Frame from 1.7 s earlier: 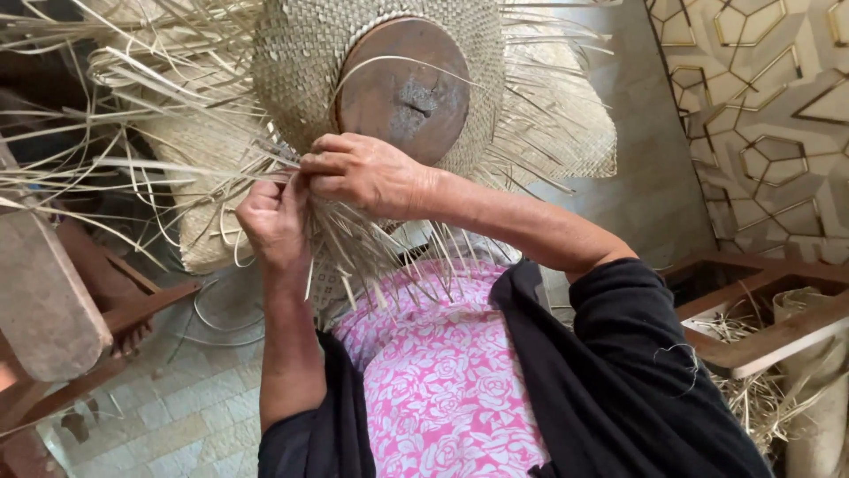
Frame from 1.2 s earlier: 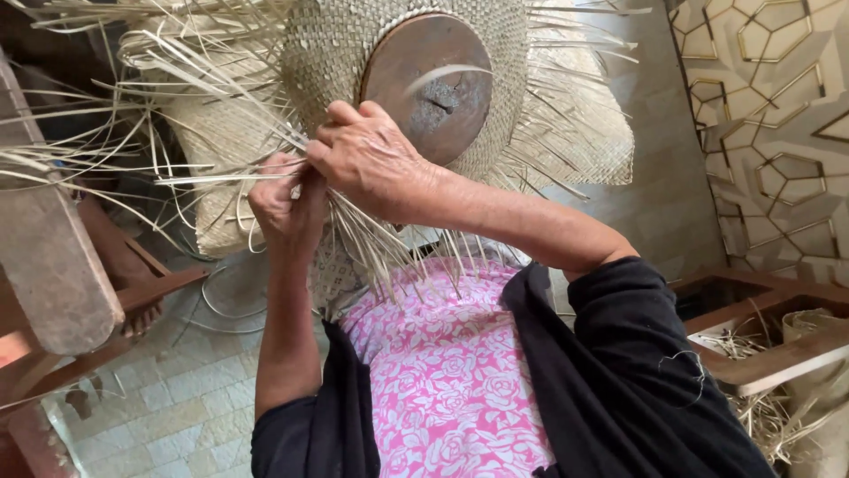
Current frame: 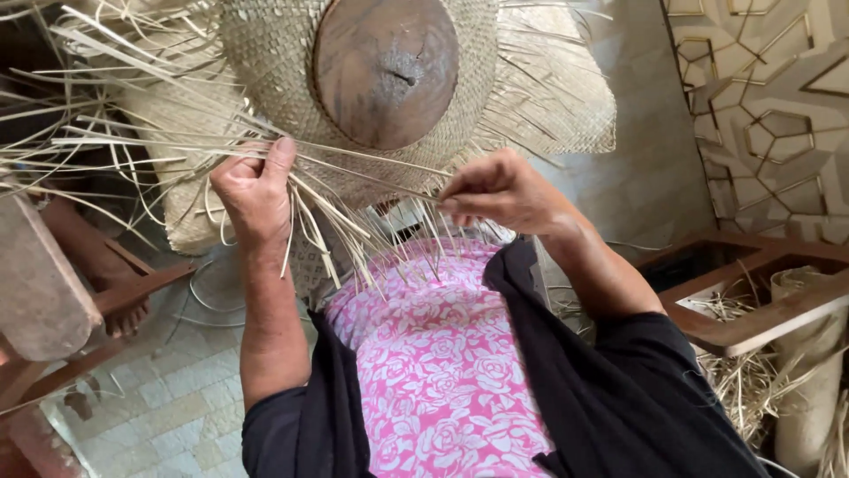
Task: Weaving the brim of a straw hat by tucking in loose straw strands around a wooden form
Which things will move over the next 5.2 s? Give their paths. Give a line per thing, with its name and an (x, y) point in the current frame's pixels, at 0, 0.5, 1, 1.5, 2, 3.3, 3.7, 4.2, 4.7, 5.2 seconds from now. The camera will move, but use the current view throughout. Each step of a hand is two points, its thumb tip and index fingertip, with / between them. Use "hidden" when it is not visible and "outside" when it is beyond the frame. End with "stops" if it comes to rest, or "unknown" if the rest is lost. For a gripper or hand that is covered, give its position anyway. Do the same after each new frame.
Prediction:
woven straw hat on a wooden form: (371, 64) (373, 58) (365, 54) (365, 54) (365, 54) (365, 54) (365, 54) (360, 31) (376, 30) (372, 41)
long single straw strand: (371, 179) (389, 193) (215, 151) (291, 205) (264, 214) (82, 260) (164, 198) outside stops
left hand: (289, 137)/(283, 180) (291, 140)/(291, 168) (252, 154)/(267, 175) (210, 201)/(236, 224) (86, 251)/(141, 254) (44, 251)/(47, 256) (133, 184)/(129, 196) (207, 192)/(208, 184) (299, 144)/(295, 185) (312, 143)/(305, 165)
right hand: (443, 210)/(438, 208) (451, 217)/(460, 216) (288, 216)/(278, 222) (340, 205)/(343, 203) (365, 199)/(371, 197) (379, 342)/(393, 356) (383, 397)/(392, 384) (340, 142)/(312, 114) (361, 154)/(364, 151) (389, 60)/(409, 97)

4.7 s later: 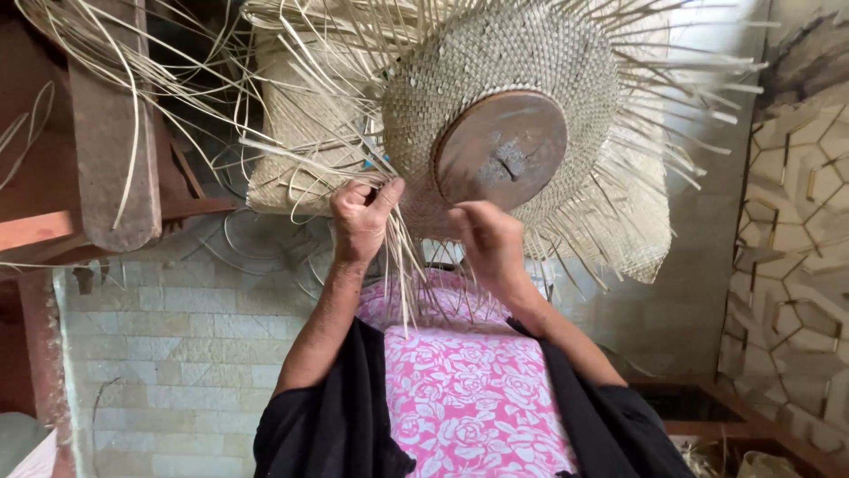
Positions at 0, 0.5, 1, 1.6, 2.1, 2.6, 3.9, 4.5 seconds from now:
left hand: (399, 182)/(379, 211) (411, 190)/(396, 202) (399, 188)/(395, 181) (396, 207)/(393, 197) (397, 199)/(391, 199) (400, 186)/(384, 190) (379, 201)/(379, 197) (381, 196)/(371, 215)
right hand: (445, 214)/(448, 213) (503, 157)/(504, 188) (494, 165)/(510, 179) (388, 184)/(389, 183) (391, 196)/(390, 194) (368, 256)/(368, 263) (415, 210)/(412, 183) (373, 197)/(377, 192)

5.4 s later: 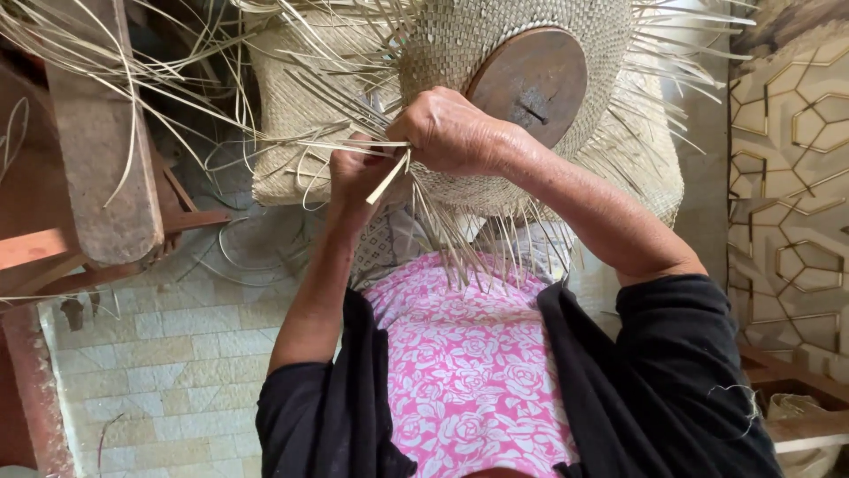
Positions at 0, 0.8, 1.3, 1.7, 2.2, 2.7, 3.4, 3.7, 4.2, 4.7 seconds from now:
left hand: (407, 153)/(389, 158) (409, 152)/(412, 159) (411, 155)/(408, 154) (412, 159)/(410, 158) (407, 157)/(410, 156) (406, 155)/(406, 175) (411, 148)/(407, 157) (411, 152)/(408, 164) (406, 151)/(409, 156) (417, 155)/(407, 177)
right hand: (393, 141)/(405, 151) (418, 175)/(409, 166) (404, 142)/(398, 140) (408, 152)/(407, 156) (407, 172)/(408, 167) (397, 159)/(407, 141) (418, 172)/(412, 164) (417, 170)/(417, 168) (396, 134)/(414, 140) (427, 176)/(430, 171)

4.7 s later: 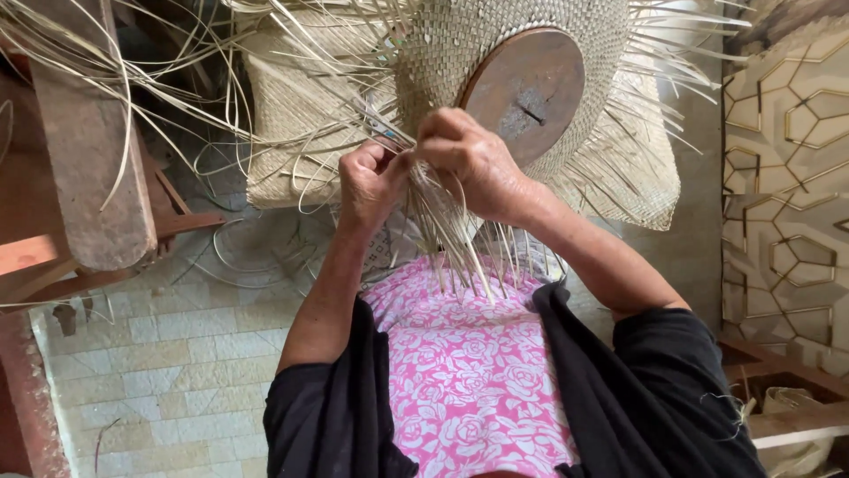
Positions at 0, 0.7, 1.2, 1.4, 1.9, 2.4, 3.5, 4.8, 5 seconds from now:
left hand: (415, 157)/(405, 179) (415, 159)/(415, 154) (410, 152)/(398, 175) (415, 151)/(412, 161) (419, 150)/(388, 178) (420, 144)/(417, 166) (421, 149)/(411, 156) (404, 163)/(402, 160) (406, 160)/(406, 153)
right hand: (425, 177)/(429, 172) (415, 122)/(429, 131) (395, 130)/(417, 134) (397, 140)/(407, 140) (403, 131)/(414, 137) (406, 130)/(430, 125) (427, 156)/(416, 139) (417, 163)/(436, 146) (421, 150)/(432, 119)

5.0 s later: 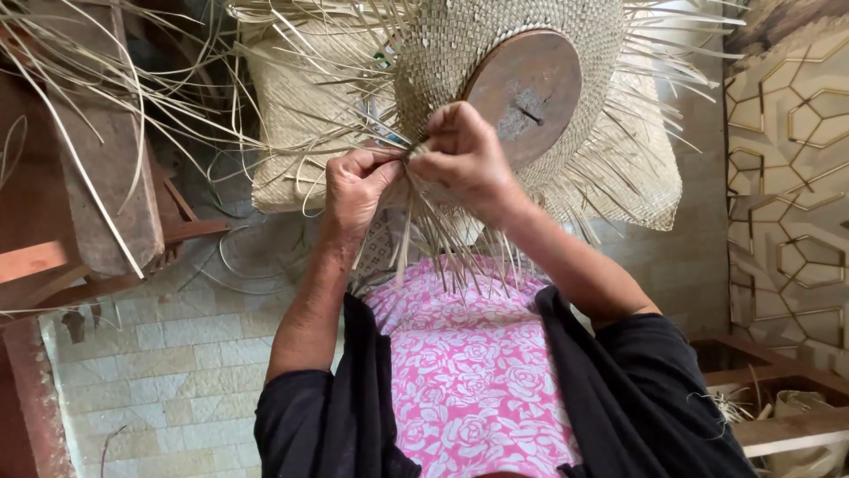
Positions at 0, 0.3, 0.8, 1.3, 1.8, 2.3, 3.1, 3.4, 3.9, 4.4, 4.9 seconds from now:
left hand: (406, 163)/(407, 156) (404, 164)/(406, 158) (397, 161)/(395, 164) (402, 158)/(402, 156) (407, 157)/(406, 165) (397, 150)/(404, 167) (407, 144)/(398, 162) (406, 142)/(403, 151) (411, 148)/(397, 169) (414, 144)/(409, 160) (413, 141)/(404, 159)
right hand: (421, 153)/(431, 123) (413, 149)/(407, 129) (374, 148)/(390, 148) (377, 142)/(409, 147) (396, 123)/(409, 137) (399, 151)/(406, 159) (395, 128)/(421, 131) (408, 152)/(420, 152) (420, 157)/(421, 157) (401, 134)/(413, 135) (391, 118)/(409, 124)

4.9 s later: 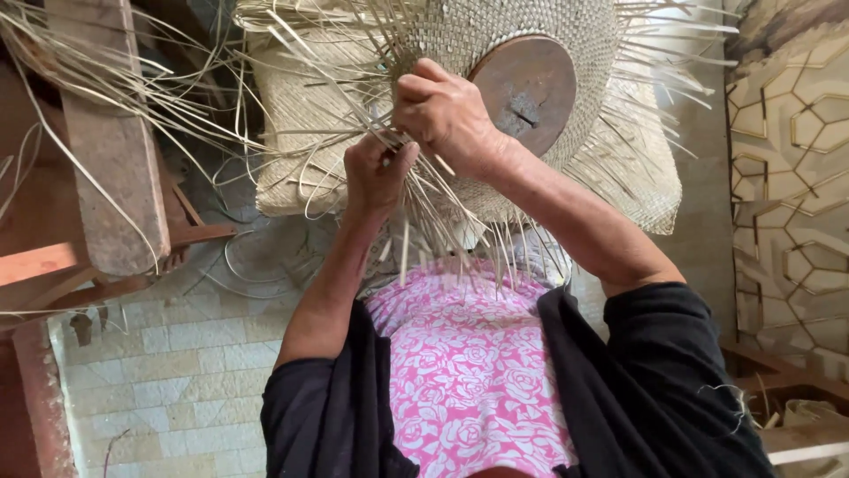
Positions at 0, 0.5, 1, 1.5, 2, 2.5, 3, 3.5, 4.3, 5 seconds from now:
left hand: (412, 144)/(403, 162) (416, 150)/(405, 157) (420, 145)/(405, 163) (409, 147)/(401, 175) (399, 141)/(394, 155) (399, 159)/(398, 157) (395, 161)/(397, 156) (391, 155)/(392, 156) (394, 156)/(395, 149) (400, 155)/(399, 160)
right hand: (390, 121)/(407, 127) (409, 119)/(407, 131) (397, 140)/(415, 136) (424, 120)/(430, 135) (387, 217)/(389, 222) (434, 166)/(443, 147) (423, 136)/(395, 121) (371, 150)/(382, 143) (378, 137)/(393, 145) (377, 133)/(393, 132)

